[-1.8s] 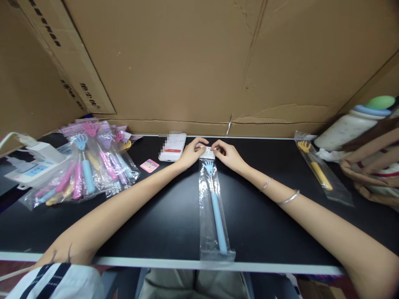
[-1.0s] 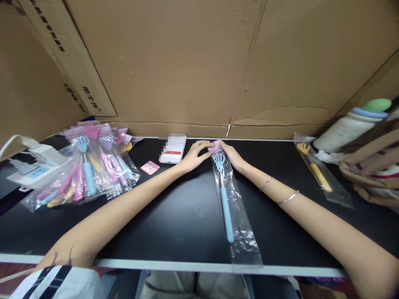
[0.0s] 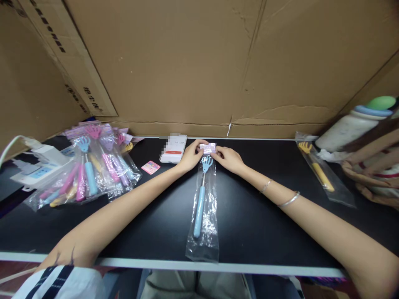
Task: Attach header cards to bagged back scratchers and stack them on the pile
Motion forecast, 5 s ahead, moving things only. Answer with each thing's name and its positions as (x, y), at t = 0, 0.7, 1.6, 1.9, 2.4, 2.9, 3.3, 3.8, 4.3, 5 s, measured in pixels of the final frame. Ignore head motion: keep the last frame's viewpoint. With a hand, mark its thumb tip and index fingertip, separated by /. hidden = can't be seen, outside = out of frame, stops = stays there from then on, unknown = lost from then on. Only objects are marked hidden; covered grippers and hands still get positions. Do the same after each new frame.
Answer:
bagged blue back scratcher: (203, 198) (212, 198) stops

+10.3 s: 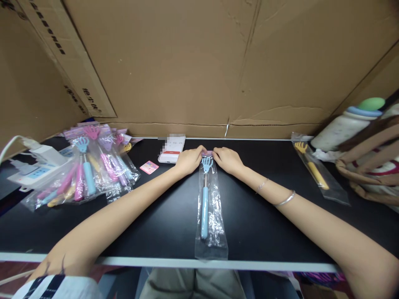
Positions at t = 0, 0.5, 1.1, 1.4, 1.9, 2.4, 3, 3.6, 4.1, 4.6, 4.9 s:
left hand: (202, 153)/(205, 152) (202, 153)/(205, 152) (202, 153)/(205, 153) (202, 153)/(205, 153) (202, 153)/(205, 152) (202, 153)/(205, 153) (202, 154)/(205, 153) (202, 153)/(204, 152) (213, 165)/(213, 167) (205, 183)/(215, 188) (204, 184)/(205, 185)

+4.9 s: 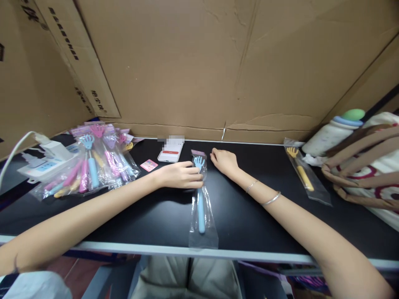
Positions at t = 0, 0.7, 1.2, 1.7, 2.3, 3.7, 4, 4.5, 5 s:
bagged blue back scratcher: (201, 196) (101, 152) (106, 155) (95, 155) stops
pink header card: (198, 154) (85, 117) (87, 119) stops
bagged yellow back scratcher: (303, 172) (303, 172) (303, 172) (303, 172) (300, 174) (214, 173) (210, 171) (205, 176) (204, 176)
left hand: (199, 181)/(200, 183) (85, 136)/(95, 133) (85, 140)/(102, 136) (185, 174)/(190, 174) (184, 175)/(192, 174) (189, 175)/(193, 175) (184, 166)/(188, 168) (182, 168)/(185, 166) (181, 168)/(184, 169)
right hand: (212, 154)/(213, 156) (212, 155)/(213, 156) (211, 154)/(213, 156) (219, 159)/(219, 160) (291, 172)/(291, 171) (234, 177)/(228, 174) (241, 169)/(237, 168) (237, 169)/(240, 167) (238, 173)/(236, 175)

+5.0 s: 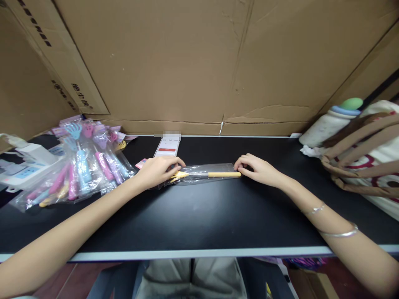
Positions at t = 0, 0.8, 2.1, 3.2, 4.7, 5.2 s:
bagged yellow back scratcher: (204, 174) (205, 174) (223, 190) (207, 195) stops
pink header card: (141, 164) (141, 164) (141, 164) (141, 164) (147, 165) (161, 157)
left hand: (180, 166)/(183, 167) (187, 174)/(185, 167) (205, 168)/(208, 168) (196, 169)/(203, 165) (148, 168)/(149, 162) (164, 159)/(159, 157)
right hand: (239, 169)/(237, 171) (235, 164)/(237, 162) (247, 235)/(233, 226) (206, 148)/(202, 148) (207, 151)/(203, 146) (208, 151)/(203, 146)

